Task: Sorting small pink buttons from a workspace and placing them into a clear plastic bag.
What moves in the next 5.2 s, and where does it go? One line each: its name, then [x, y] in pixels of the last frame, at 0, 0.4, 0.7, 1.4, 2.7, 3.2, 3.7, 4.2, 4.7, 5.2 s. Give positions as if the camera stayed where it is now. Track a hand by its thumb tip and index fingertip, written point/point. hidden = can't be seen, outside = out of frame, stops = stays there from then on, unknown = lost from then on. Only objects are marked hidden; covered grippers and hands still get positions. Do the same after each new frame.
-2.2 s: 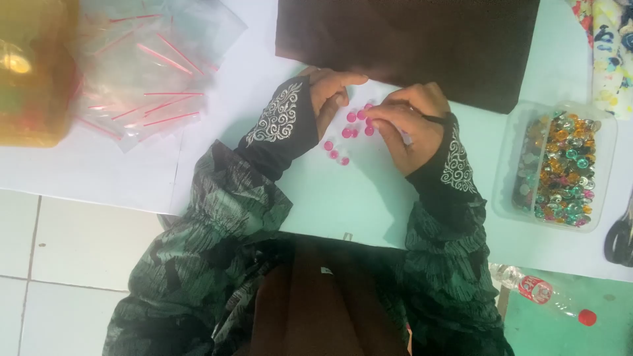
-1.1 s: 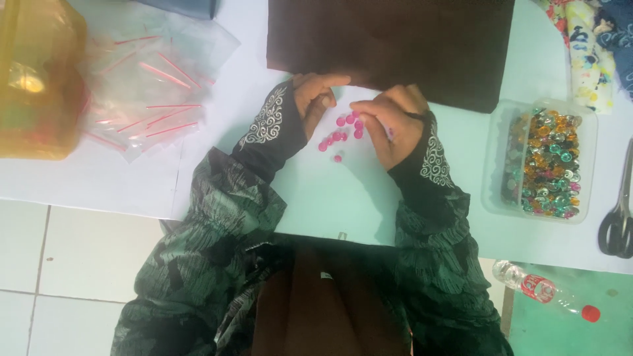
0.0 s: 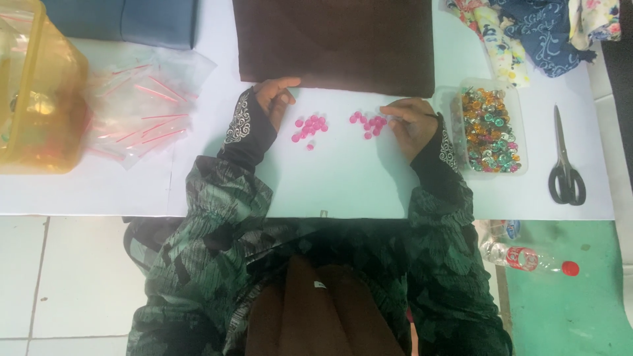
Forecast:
bunch of small pink buttons: [369, 123] [369, 123] [369, 123] [371, 122] [378, 123] hidden hidden hidden [388, 122] [388, 122]
right hand: [387, 116]/[379, 109] [380, 119]/[373, 115] [383, 121]/[378, 114] [375, 122]/[374, 113] [366, 122]/[365, 117] [347, 127]/[350, 119] [324, 131]/[317, 112] [324, 123]/[319, 109] [314, 122]/[310, 112] [303, 121]/[291, 122]

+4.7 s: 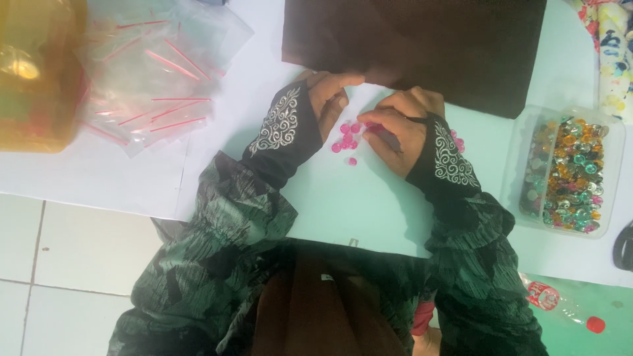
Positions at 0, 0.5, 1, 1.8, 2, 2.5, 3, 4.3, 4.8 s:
bunch of small pink buttons: [351, 136] [349, 142] [362, 131] [363, 127] [370, 128] [368, 129] [361, 132] [357, 123] [357, 123]
left hand: [340, 94]/[359, 82] [340, 94]/[359, 80] [340, 95]/[360, 80] [339, 95]/[358, 80] [340, 96]/[360, 80] [340, 95]/[359, 79] [342, 92]/[360, 79] [576, 209]/[579, 198] [560, 217]/[565, 209]
right hand: [365, 136]/[363, 122] [354, 136]/[338, 136] [354, 142]/[344, 138] [363, 125]/[353, 133] [349, 156]/[340, 147] [344, 156]/[348, 149] [340, 154]/[334, 151] [591, 213]/[586, 200] [620, 192]/[619, 179]

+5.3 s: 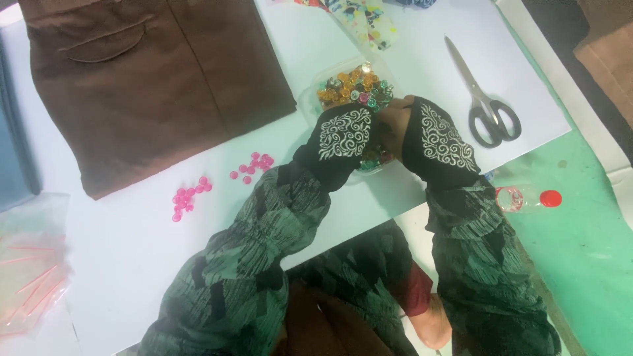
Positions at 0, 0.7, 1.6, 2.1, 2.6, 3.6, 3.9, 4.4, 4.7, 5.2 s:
bunch of small pink buttons: [189, 197] [189, 197] [189, 197] [189, 197] [189, 199] [205, 201] [205, 201] [198, 200] stops
left hand: [398, 166]/[405, 156] [369, 149]/[376, 141] [319, 170]/[328, 157] [147, 215]/[152, 207] [150, 220]/[156, 214] [186, 221]/[179, 188] [182, 219]/[179, 195] [180, 224]/[171, 192] [180, 224]/[173, 197] [176, 224]/[169, 197]
right hand: [379, 134]/[378, 130] [370, 136]/[362, 135] [371, 144]/[372, 123] [228, 199]/[226, 198] [169, 237]/[155, 236] [196, 202]/[189, 189] [198, 197]/[193, 187] [177, 206]/[173, 192] [180, 205]/[176, 200] [177, 202]/[172, 186]

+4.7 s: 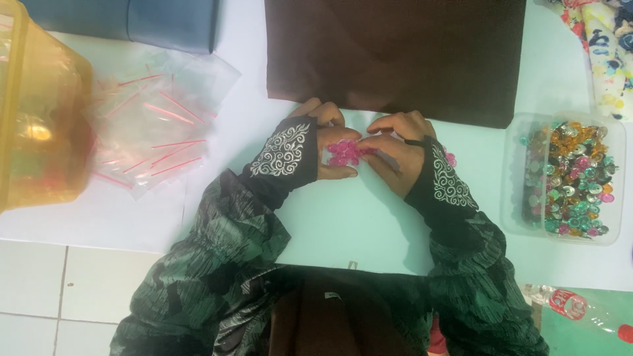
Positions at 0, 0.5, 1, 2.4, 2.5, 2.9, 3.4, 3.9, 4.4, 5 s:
left hand: [353, 173]/[358, 142] [353, 172]/[357, 141] [355, 177]/[357, 150] [347, 179]/[332, 140] [347, 180]/[331, 139] [344, 178]/[328, 141] [342, 179]/[331, 142] [340, 179]/[327, 139] [335, 175]/[324, 141] [346, 175]/[339, 134]
right hand: [365, 156]/[364, 148] [381, 156]/[377, 134] [387, 158]/[387, 139] [357, 162]/[346, 154] [357, 162]/[347, 154] [359, 163]/[352, 151] [349, 172]/[347, 159] [354, 166]/[345, 154] [351, 162]/[337, 157] [403, 134]/[389, 121]

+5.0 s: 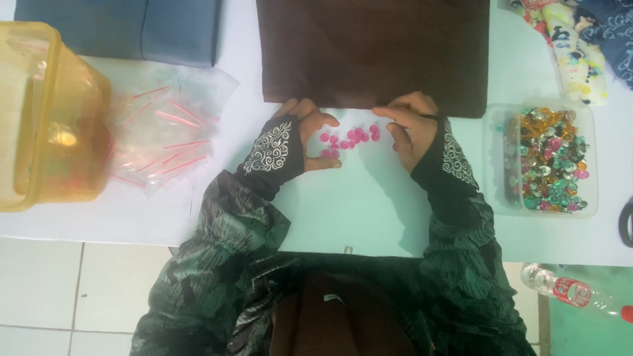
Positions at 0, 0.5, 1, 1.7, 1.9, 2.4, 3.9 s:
bunch of small pink buttons: [423, 146] [423, 146] [433, 151] [492, 158] [492, 158] [492, 158] [458, 157]
left hand: [339, 164]/[331, 128] [354, 165]/[358, 124] [411, 161]/[408, 138] [478, 176]/[488, 146] [565, 165]/[564, 145] [564, 161]/[559, 158] [441, 153]/[448, 148]
right hand: [387, 124]/[374, 115] [442, 114]/[419, 103] [438, 163]/[438, 142] [524, 162]/[527, 145] [603, 167]/[605, 150] [566, 176]/[562, 163] [458, 174]/[459, 167]

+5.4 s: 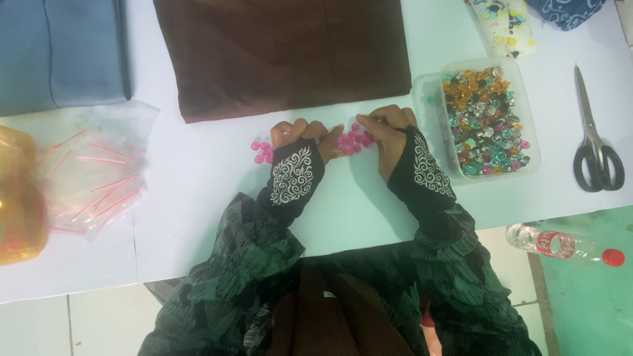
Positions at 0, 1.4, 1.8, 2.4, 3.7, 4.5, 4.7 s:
small clear zip bag: hidden hidden hidden hidden [111, 162] [84, 173] [112, 176]
left hand: [347, 147]/[333, 136] [343, 151]/[337, 129] [323, 139]/[329, 123] [174, 202]/[175, 188] [118, 190]/[112, 177] [101, 189]/[83, 172] [101, 194]/[88, 172]
right hand: [377, 133]/[360, 119] [434, 124]/[423, 104] [482, 110]/[477, 105] [262, 206]/[256, 198] [115, 170]/[110, 147] [109, 169]/[117, 177] [144, 169]/[153, 176]

